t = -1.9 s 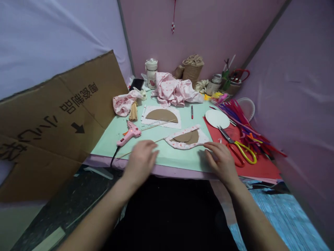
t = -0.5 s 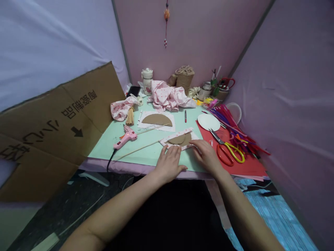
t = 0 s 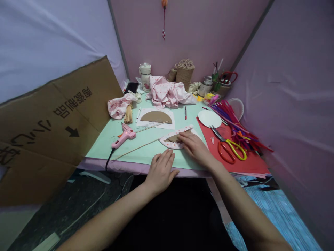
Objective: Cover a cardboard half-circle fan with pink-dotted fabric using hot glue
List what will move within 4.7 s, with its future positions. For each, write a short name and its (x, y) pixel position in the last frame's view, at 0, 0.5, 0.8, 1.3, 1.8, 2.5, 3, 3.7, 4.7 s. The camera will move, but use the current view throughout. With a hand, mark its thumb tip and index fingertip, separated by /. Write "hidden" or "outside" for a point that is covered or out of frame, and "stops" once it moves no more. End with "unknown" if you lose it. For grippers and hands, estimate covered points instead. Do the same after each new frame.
cardboard half-circle fan with pink-dotted fabric edging and stick handle: (178, 138) (177, 138) (176, 139) (176, 138) (175, 138) (177, 139) (178, 138) (177, 138) (167, 138)
pink hot glue gun: (126, 135) (126, 135) (126, 135) (126, 135) (126, 135) (126, 135) (126, 135) (126, 135) (158, 146)
left hand: (178, 168)/(175, 154) (181, 167)/(176, 149) (181, 164)/(176, 147) (176, 158)/(172, 145) (169, 154)/(175, 145) (181, 162)/(179, 151) (179, 162)/(180, 154) (126, 141)/(119, 134) (151, 162)/(148, 151)
right hand: (184, 143)/(177, 136) (180, 142)/(174, 137) (180, 142)/(174, 137) (179, 142)/(174, 137) (176, 142)/(174, 138) (174, 141)/(175, 139) (185, 131)/(181, 129) (183, 149)/(179, 139) (162, 150)/(165, 133)

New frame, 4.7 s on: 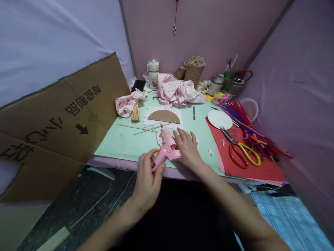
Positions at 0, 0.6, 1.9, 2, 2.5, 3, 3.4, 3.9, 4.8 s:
cardboard half-circle fan with pink-dotted fabric edging and stick handle: (176, 139) (179, 145) stops
pink hot glue gun: (168, 147) (228, 161) (195, 152) (194, 151) (194, 152) (199, 154) (202, 155) (207, 155) (208, 152)
left hand: (161, 163)/(158, 151) (193, 169)/(192, 156) (169, 154)/(171, 156) (169, 154)/(170, 155) (168, 152)/(170, 150) stops
right hand: (171, 150)/(174, 133) (218, 161)/(209, 156) (190, 153)/(189, 167) (189, 152)/(189, 167) (190, 153)/(191, 168) (194, 155)/(196, 170) (197, 156)/(201, 174) (202, 156)/(206, 175) (202, 156)/(215, 170)

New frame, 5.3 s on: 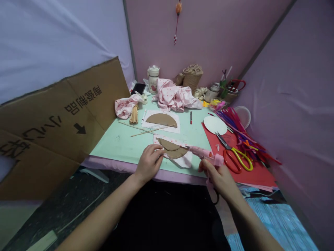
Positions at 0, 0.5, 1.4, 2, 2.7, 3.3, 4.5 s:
pink hot glue gun: (209, 158) (160, 148) (119, 137) stops
left hand: (163, 155)/(167, 154) (152, 164)/(154, 160) (162, 160)/(167, 157) (165, 159)/(169, 157) (170, 170)/(173, 157) (162, 162)/(166, 153) (166, 162)/(169, 156)
right hand: (201, 159)/(201, 170) (172, 173)/(165, 155) (181, 165)/(184, 163) (176, 153)/(178, 155) (175, 150)/(177, 152) (178, 171)/(175, 162) (168, 166)/(166, 156)

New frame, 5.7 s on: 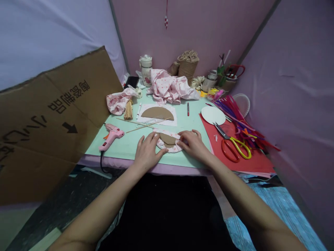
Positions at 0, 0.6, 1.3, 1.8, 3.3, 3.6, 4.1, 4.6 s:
cardboard half-circle fan with pink-dotted fabric edging and stick handle: (170, 141) (171, 144) (176, 135) (173, 130) stops
pink hot glue gun: (113, 134) (113, 134) (113, 134) (113, 134) (113, 134) (113, 134) (113, 135) (183, 147)
left hand: (165, 148)/(160, 135) (186, 171)/(185, 159) (185, 168)/(189, 155) (171, 155)/(174, 144) (168, 140)/(171, 136) (168, 143)/(171, 140) (113, 140)/(102, 139) (174, 161)/(173, 160)
right hand: (179, 141)/(181, 143) (179, 147)/(179, 139) (180, 141)/(185, 135) (182, 131)/(182, 129) (182, 147)/(181, 139) (179, 143)/(179, 136) (179, 155)/(177, 147) (175, 162)/(173, 152)

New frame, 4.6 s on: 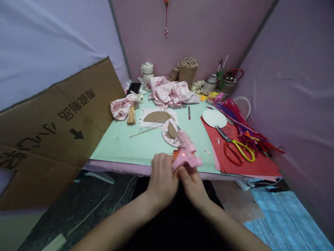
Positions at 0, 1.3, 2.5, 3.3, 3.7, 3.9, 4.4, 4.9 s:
pink hot glue gun: (185, 151) (198, 150) (190, 146) (202, 150) (204, 150) (204, 151) (202, 153) (196, 149)
left hand: (176, 164)/(176, 163) (171, 147)/(175, 149) stops
right hand: (178, 166)/(175, 156) (194, 151)/(188, 162) (186, 147)/(188, 165) (195, 152)/(192, 163) (195, 154)/(194, 164) (196, 154)/(196, 165) (194, 157)/(198, 169) (189, 153)/(194, 166)

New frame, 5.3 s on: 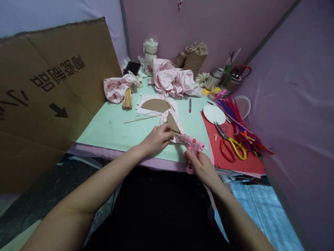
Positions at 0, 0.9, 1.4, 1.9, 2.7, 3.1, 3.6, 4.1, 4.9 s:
pink hot glue gun: (193, 146) (192, 145) (201, 147) (205, 142) (111, 120) stops
left hand: (170, 138)/(173, 140) (169, 138)/(172, 140) (170, 138)/(172, 140) (165, 140)/(166, 136) (113, 129)/(106, 125) (166, 137)/(172, 135) (165, 137)/(172, 135) (166, 137)/(172, 135) (169, 139)/(176, 133)
right hand: (186, 149)/(187, 162) (186, 149)/(189, 164) (193, 150)/(196, 167) (198, 146)/(186, 146) (171, 157)/(167, 147) (174, 157)/(172, 146) (171, 155)/(175, 139) (168, 155)/(174, 137) (177, 152)/(176, 143)

